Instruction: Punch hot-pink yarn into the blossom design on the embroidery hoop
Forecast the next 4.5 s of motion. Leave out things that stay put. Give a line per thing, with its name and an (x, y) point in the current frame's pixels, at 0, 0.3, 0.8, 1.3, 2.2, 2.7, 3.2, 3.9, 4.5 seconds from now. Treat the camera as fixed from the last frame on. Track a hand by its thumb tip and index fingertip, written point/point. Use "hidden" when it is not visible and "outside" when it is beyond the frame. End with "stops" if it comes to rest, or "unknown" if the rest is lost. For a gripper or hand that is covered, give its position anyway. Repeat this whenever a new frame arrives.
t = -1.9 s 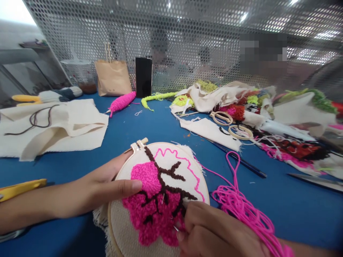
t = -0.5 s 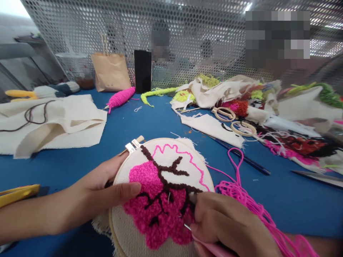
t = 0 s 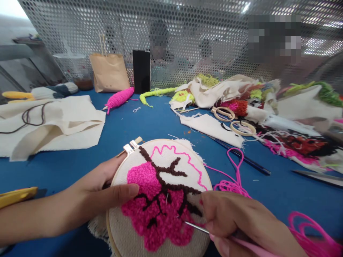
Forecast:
wooden embroidery hoop with blossom design: (160, 203) (159, 203) (158, 203) (160, 199) (157, 196) (155, 195) (156, 196) (156, 195) (159, 195)
pink punch needle: (241, 243) (242, 244) (230, 241) (217, 239) (221, 235) (216, 234) (210, 234) (215, 230) (222, 229)
loose bundle of hot-pink yarn: (238, 191) (242, 194) (249, 209) (255, 207) (251, 197) (249, 196) (251, 202) (252, 193) (244, 182)
left hand: (143, 184)/(154, 148) (140, 185)/(152, 147) (137, 185)/(150, 142) (142, 188)/(154, 149) (144, 180)/(149, 141) (144, 179)/(151, 141) (137, 179)/(148, 144) (139, 180)/(148, 144) (134, 187)/(147, 146)
right hand: (214, 225)/(226, 242) (209, 221)/(229, 244) (182, 235)/(169, 237) (179, 226)/(172, 203) (205, 223)/(223, 244) (191, 226)/(209, 245) (178, 222)/(192, 231) (191, 208)/(203, 229) (208, 212)/(227, 238)

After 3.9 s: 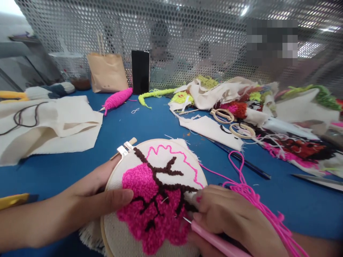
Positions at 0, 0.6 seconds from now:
pink punch needle: (217, 241) (225, 241)
loose bundle of hot-pink yarn: (255, 201) (248, 191)
left hand: (136, 188)/(147, 148) (131, 195)/(145, 150)
right hand: (191, 217)/(204, 239) (210, 222)/(230, 252)

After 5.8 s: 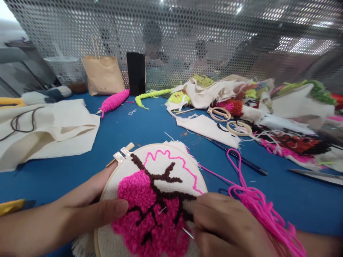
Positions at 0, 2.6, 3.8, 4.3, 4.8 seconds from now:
wooden embroidery hoop with blossom design: (152, 208) (155, 212) (158, 215) stops
pink punch needle: (192, 236) (203, 240) hidden hidden (209, 246)
left hand: (129, 198)/(141, 148) (128, 217)/(149, 154) (126, 211)/(147, 157) (127, 211)/(147, 157) (126, 215)/(148, 157)
right hand: (194, 219)/(208, 251) (193, 241)/(162, 204) unknown

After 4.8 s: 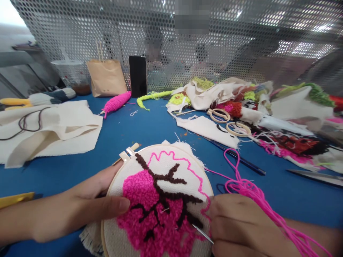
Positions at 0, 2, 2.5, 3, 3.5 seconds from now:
wooden embroidery hoop with blossom design: (158, 210) (169, 232) (163, 221) (162, 214) (157, 223)
pink punch needle: (207, 238) (221, 233) (267, 222) (269, 230) outside
loose bundle of hot-pink yarn: (255, 198) outside (307, 239) (288, 221) (273, 222)
right hand: outside (191, 222)/(180, 206) (204, 210)/(214, 226) (202, 211)/(215, 231) (189, 249)/(178, 243)

